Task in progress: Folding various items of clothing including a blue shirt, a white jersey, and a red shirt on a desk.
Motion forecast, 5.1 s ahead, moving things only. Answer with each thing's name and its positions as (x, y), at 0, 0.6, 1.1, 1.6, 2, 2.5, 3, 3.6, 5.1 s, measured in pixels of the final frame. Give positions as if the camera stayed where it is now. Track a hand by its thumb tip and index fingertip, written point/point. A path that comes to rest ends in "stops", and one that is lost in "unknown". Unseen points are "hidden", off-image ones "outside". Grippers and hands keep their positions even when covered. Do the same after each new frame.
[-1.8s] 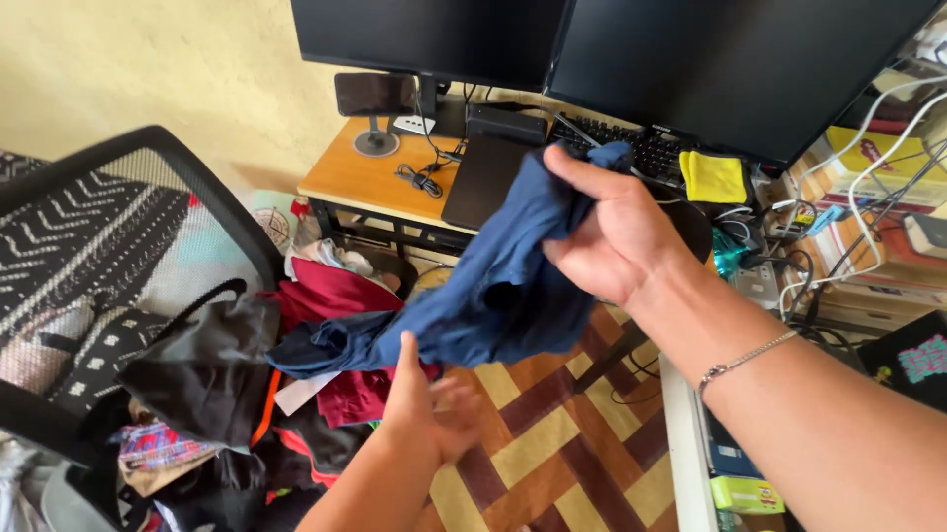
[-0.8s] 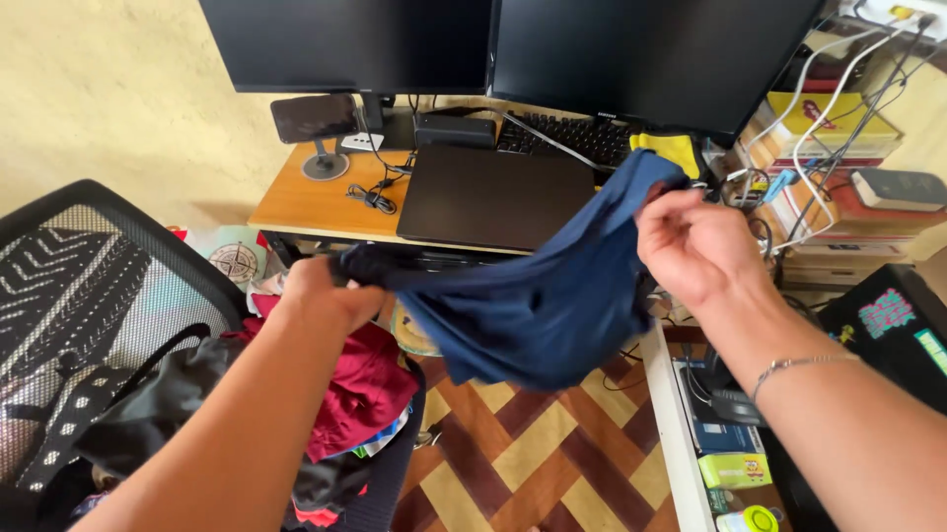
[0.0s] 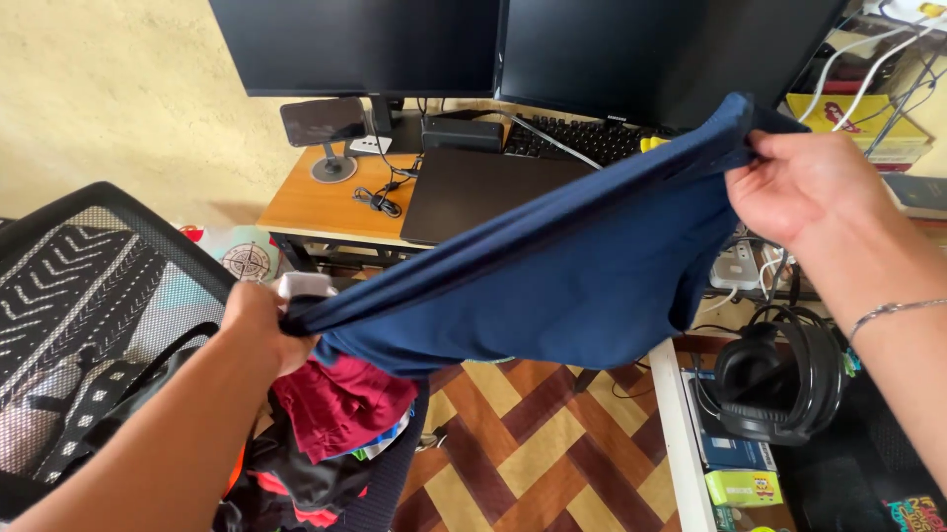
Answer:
navy blue T-shirt: (547, 273) (558, 274) (533, 276) (537, 74) (546, 157) (516, 226) (502, 205) (494, 210) (499, 224)
left hand: (296, 277)/(305, 288) (251, 234)/(266, 242) (326, 218)/(325, 235) outside (329, 164)/(299, 151) (321, 274)/(327, 270) (304, 213)/(308, 211) (328, 196)/(318, 207) (372, 160)/(368, 161)
right hand: (757, 128)/(749, 115) (837, 125)/(819, 120) (801, 164)/(786, 159) outside (832, 206)/(817, 209) (745, 299)/(740, 308) (717, 276)/(710, 272) (684, 229)/(693, 255) (654, 171)/(661, 173)

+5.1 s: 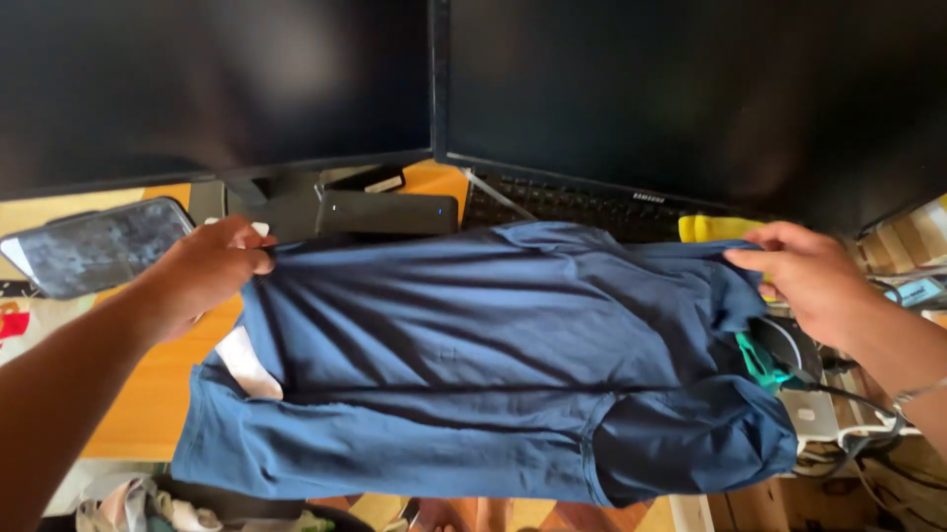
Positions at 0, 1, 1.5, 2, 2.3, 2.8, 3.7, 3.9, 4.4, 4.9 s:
navy blue T-shirt: (488, 362) (500, 358) (491, 361) (491, 367) (487, 368) (490, 352) (479, 359) (481, 361) (504, 355) (507, 354)
left hand: (267, 264)/(263, 257) (291, 222)/(299, 229) (258, 217)/(256, 212) (256, 254)/(255, 204) (248, 278)/(258, 257) (250, 210)/(267, 176) (243, 347)/(222, 326) (247, 348)/(230, 327) (432, 327)/(418, 284) (426, 337)/(397, 273)
right hand: (734, 252)/(740, 245) (658, 250)/(652, 227) (620, 239)/(629, 222) (643, 222)/(664, 207) (648, 226)/(675, 216) (649, 242)/(667, 220) (608, 409)/(606, 395) (631, 393)/(622, 375) (740, 305)/(742, 260) (785, 378)/(813, 340)

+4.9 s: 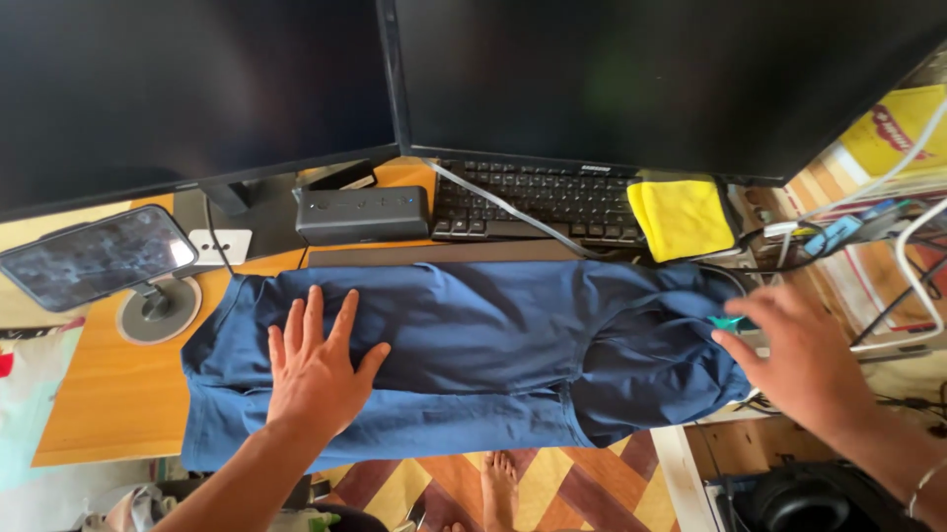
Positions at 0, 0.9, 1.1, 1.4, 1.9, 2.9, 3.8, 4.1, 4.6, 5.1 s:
navy blue T-shirt: (466, 355) (437, 375) (438, 373) (454, 371) (456, 366) (540, 377) (533, 378) (542, 361) (522, 350) (456, 316)
left hand: (385, 348)/(350, 290) (184, 420)/(118, 464) (165, 439)/(199, 465) (194, 409)/(206, 444) (213, 396)/(196, 366) (464, 425)/(475, 396) (520, 490)/(518, 432) (577, 482)/(559, 427) (426, 298)/(386, 282) (315, 264)/(290, 257)
right hand: (717, 341)/(735, 303) (571, 349)/(567, 331) (472, 409)/(462, 388) (377, 481)/(346, 448) (390, 491)/(365, 447) (367, 359)/(401, 298) (500, 291)/(467, 306) (577, 293)/(556, 276) (509, 399)/(522, 321) (426, 361)/(426, 287)

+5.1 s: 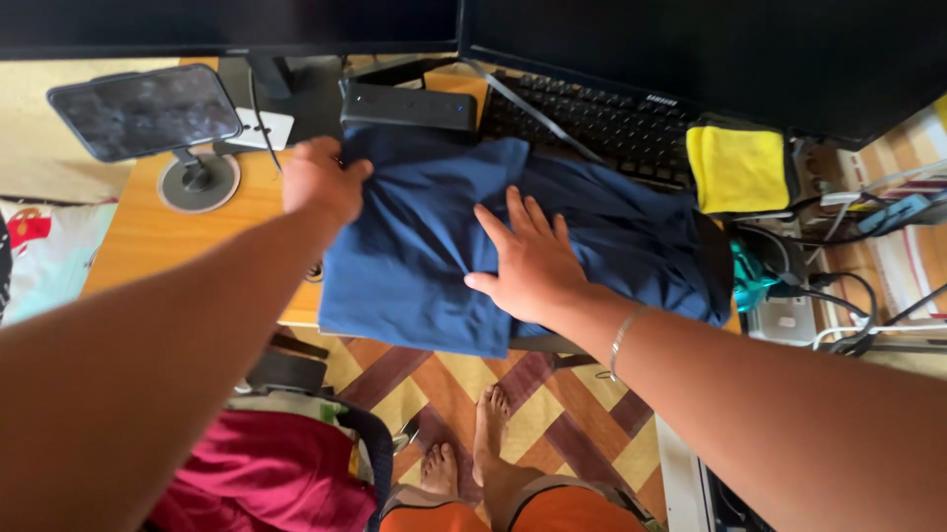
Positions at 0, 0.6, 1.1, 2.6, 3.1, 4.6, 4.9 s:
navy blue T-shirt: (503, 244) (503, 262) (513, 262) (430, 280) (461, 316) (492, 263) (487, 273)
left hand: (366, 165)/(342, 155) (535, 376)/(534, 310) (551, 386)/(531, 320) (299, 379)/(316, 384) (375, 347)/(339, 354) (403, 235)/(355, 230) (399, 193)/(388, 189)
right hand: (471, 281)/(482, 205) (689, 292)/(715, 282) (745, 247)/(745, 225) (356, 128)/(358, 111) (517, 273)/(516, 240) (606, 265)/(607, 271) (609, 218)/(623, 234)

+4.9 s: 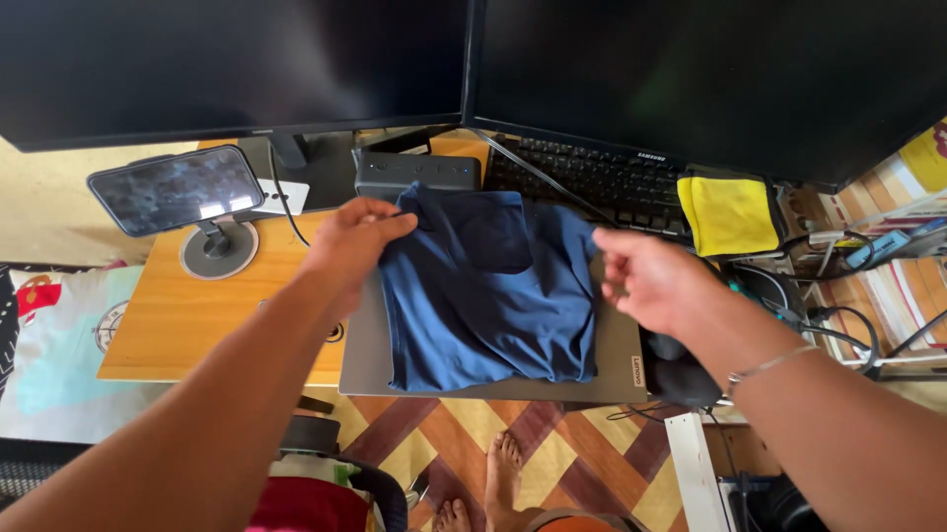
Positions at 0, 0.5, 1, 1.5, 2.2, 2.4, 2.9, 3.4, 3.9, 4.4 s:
navy blue T-shirt: (491, 293) (490, 290) (494, 294) (485, 288) (493, 279) (502, 276) (503, 275) (496, 281) (496, 281) (491, 274)
left hand: (411, 220)/(400, 217) (380, 194)/(383, 182) (382, 189)/(371, 192) (400, 192)/(386, 187) (426, 345)/(397, 350) (409, 340)/(392, 339) (426, 313)/(394, 303) (463, 255)/(446, 215) (483, 245)/(463, 191) (427, 336)/(400, 283)
right hand: (601, 235)/(615, 250) (605, 228)/(614, 214) (624, 202)/(609, 206) (600, 198)/(591, 199) (581, 355)/(593, 353) (618, 350)/(616, 338) (599, 333)/(606, 335) (557, 272)/(570, 232) (501, 267)/(518, 210) (551, 356)/(547, 306)

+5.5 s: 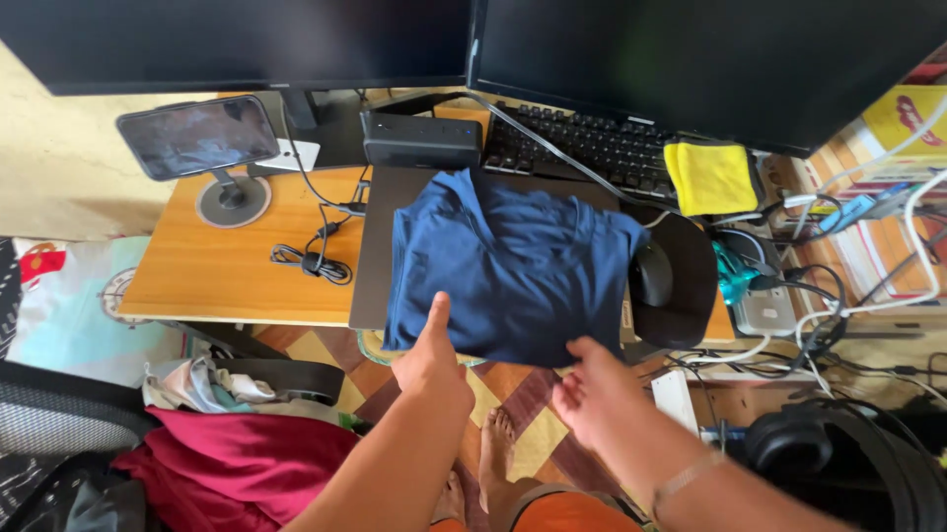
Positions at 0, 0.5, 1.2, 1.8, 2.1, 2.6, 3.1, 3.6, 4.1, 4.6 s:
navy blue T-shirt: (511, 273) (503, 281) (407, 480) outside outside outside outside stops
left hand: (442, 301)/(427, 335) (453, 324)/(455, 326) (306, 527)/(320, 483) unknown
right hand: (572, 344)/(572, 360) (571, 336)/(573, 339) (494, 484)/(485, 455) outside outside outside outside outside outside (253, 454)/(261, 433)

